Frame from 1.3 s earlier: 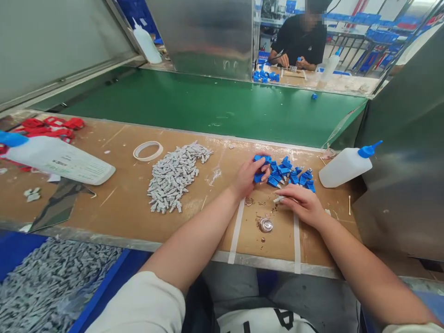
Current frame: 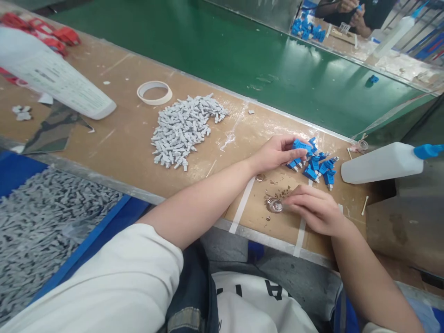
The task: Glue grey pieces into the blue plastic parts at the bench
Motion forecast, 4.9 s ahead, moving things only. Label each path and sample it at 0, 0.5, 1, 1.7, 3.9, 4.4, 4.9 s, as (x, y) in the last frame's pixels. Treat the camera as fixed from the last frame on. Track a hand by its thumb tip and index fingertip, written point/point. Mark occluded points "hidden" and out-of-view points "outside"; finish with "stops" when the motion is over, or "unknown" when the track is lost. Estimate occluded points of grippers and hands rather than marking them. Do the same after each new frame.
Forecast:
blue plastic part: (301, 148) (306, 157) (304, 164) (280, 179) hidden hidden hidden
small grey plastic piece: (279, 203) (320, 165) (310, 171) (287, 182) hidden hidden hidden
blue plastic part: hidden hidden hidden (288, 159) hidden hidden (285, 122)
left hand: (310, 153)/(310, 149) (315, 165)/(309, 162) (313, 159)/(308, 160) (289, 132)/(297, 151) unknown
right hand: (294, 206)/(284, 205) (327, 171)/(320, 165) (312, 173)/(308, 182) (287, 182)/(292, 193) unknown

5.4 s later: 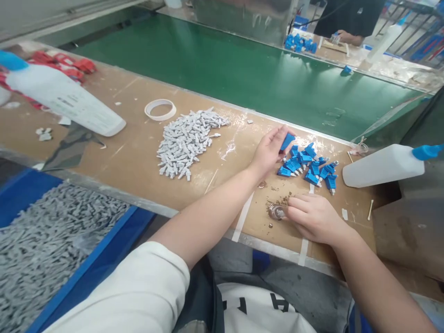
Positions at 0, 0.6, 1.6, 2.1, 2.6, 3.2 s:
blue plastic part: (287, 142) (293, 139) (316, 164) (295, 182) (290, 189) (284, 185)
small grey plastic piece: (282, 211) (284, 214) (326, 173) (310, 181) (297, 189) (289, 187)
left hand: (288, 123)/(294, 136) (299, 135)/(298, 126) (311, 170)/(315, 154) (300, 144)/(312, 151) (311, 158)/(318, 175) (296, 140)/(307, 161)
right hand: (286, 215)/(294, 222) (288, 215)/(295, 222) (332, 170)/(320, 180) unknown

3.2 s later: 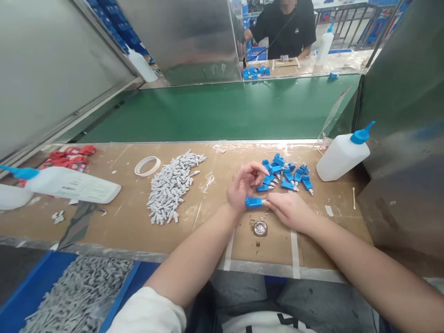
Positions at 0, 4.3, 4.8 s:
left hand: (242, 164)/(265, 175) (240, 251)/(254, 248) unknown

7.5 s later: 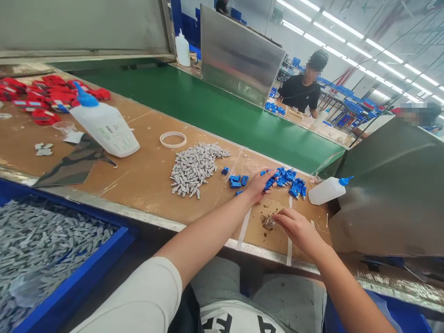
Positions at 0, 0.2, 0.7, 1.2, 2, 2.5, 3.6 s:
blue plastic part: (269, 183) (268, 181) (268, 183) (273, 177) (272, 184) (275, 189) (264, 202)
small grey plastic piece: (271, 220) (271, 220) (271, 221) (291, 185) (287, 189) (284, 193) (269, 204)
left hand: (279, 170)/(276, 173) (277, 169)/(275, 172) (276, 169)/(277, 176) (278, 169)/(276, 174) (275, 179)/(269, 190) (279, 184)/(272, 196) (264, 169)/(264, 177)
right hand: (278, 222)/(270, 220) (281, 224)/(270, 221) (283, 224)/(272, 223) (294, 188)/(292, 187) (291, 194)/(285, 192) (285, 195)/(279, 194) (271, 204)/(273, 212)

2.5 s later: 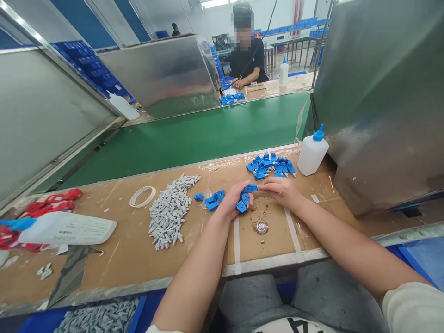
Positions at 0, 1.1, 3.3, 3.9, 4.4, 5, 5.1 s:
blue plastic part: (250, 189) (243, 210) hidden hidden hidden hidden hidden
small grey plastic piece: (261, 188) (253, 207) hidden hidden hidden hidden hidden
blue plastic part: hidden hidden hidden (249, 179) (246, 176) (252, 188) (252, 191)
small grey plastic piece: hidden hidden hidden (257, 227) (259, 217) (268, 178) (265, 182)
left hand: (251, 181)/(251, 198) (224, 178)/(231, 184) (260, 183)/(257, 183) (259, 181)/(256, 177) (252, 177)/(252, 172) (250, 180)/(254, 197) (252, 182)/(253, 199)
right hand: (262, 190)/(257, 191) (253, 207)/(262, 213) (200, 174)/(199, 173) (259, 226)/(261, 225) (261, 213)/(262, 214) (269, 175)/(267, 177) (266, 178)/(265, 181)

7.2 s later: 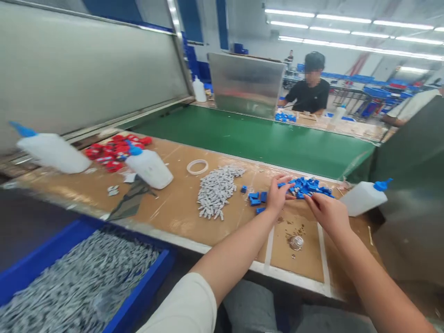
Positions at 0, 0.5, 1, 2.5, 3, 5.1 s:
blue plastic part: (282, 186) hidden hidden (298, 197) (298, 203) hidden
small grey plastic piece: hidden hidden (279, 205) (306, 200) (303, 205) hidden
right hand: (302, 196)/(310, 206) (235, 189)/(235, 190) (283, 205)/(278, 204) (309, 202)/(305, 202) (304, 206)/(307, 216) (297, 217)/(298, 212)

